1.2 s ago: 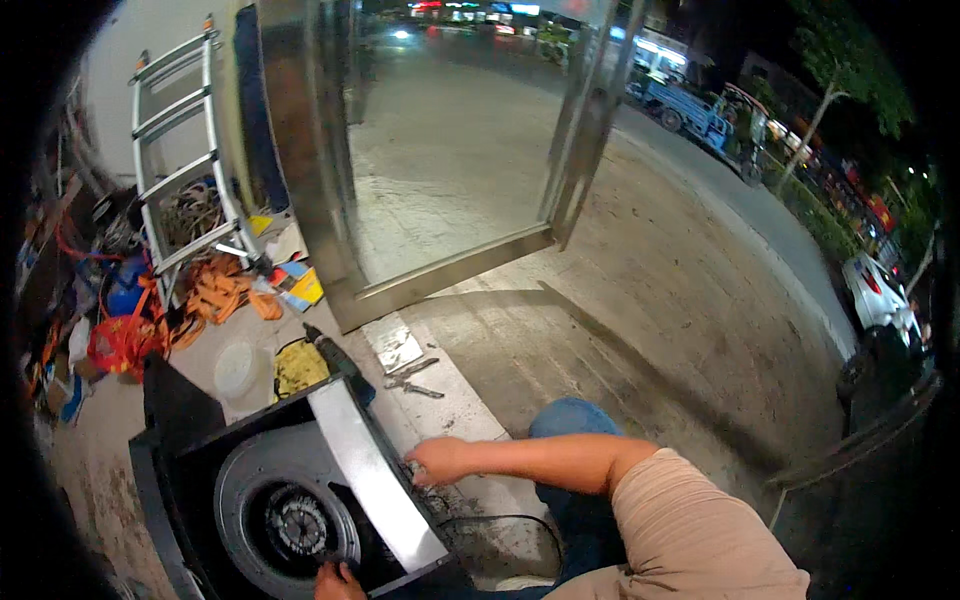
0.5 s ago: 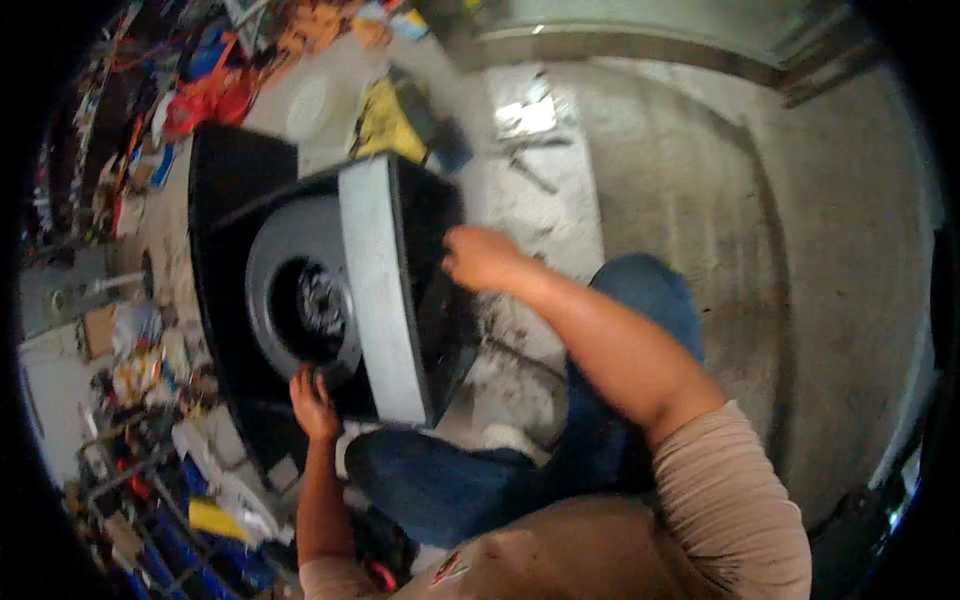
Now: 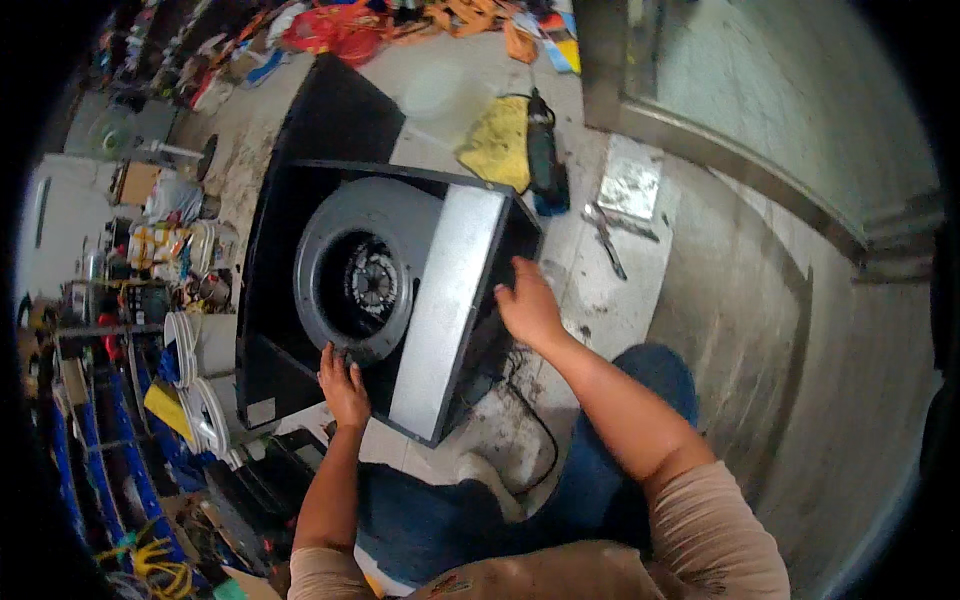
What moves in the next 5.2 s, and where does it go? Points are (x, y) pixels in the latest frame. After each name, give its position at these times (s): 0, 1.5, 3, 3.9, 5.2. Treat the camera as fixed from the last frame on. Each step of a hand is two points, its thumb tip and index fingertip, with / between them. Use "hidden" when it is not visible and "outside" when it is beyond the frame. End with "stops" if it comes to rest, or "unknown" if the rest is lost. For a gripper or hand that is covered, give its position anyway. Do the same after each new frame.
black range hood with exposed blower fan: (372, 282) (348, 290) (411, 291) (384, 279) (366, 243)
left hand: (353, 366)/(345, 353) (354, 365)/(340, 363) (409, 345)/(389, 324) (423, 352)/(402, 327) (444, 365)/(430, 339)
right hand: (500, 285)/(517, 261) (489, 270)/(508, 250) (567, 352)/(564, 337) (490, 337)/(488, 308) (434, 316)/(426, 282)

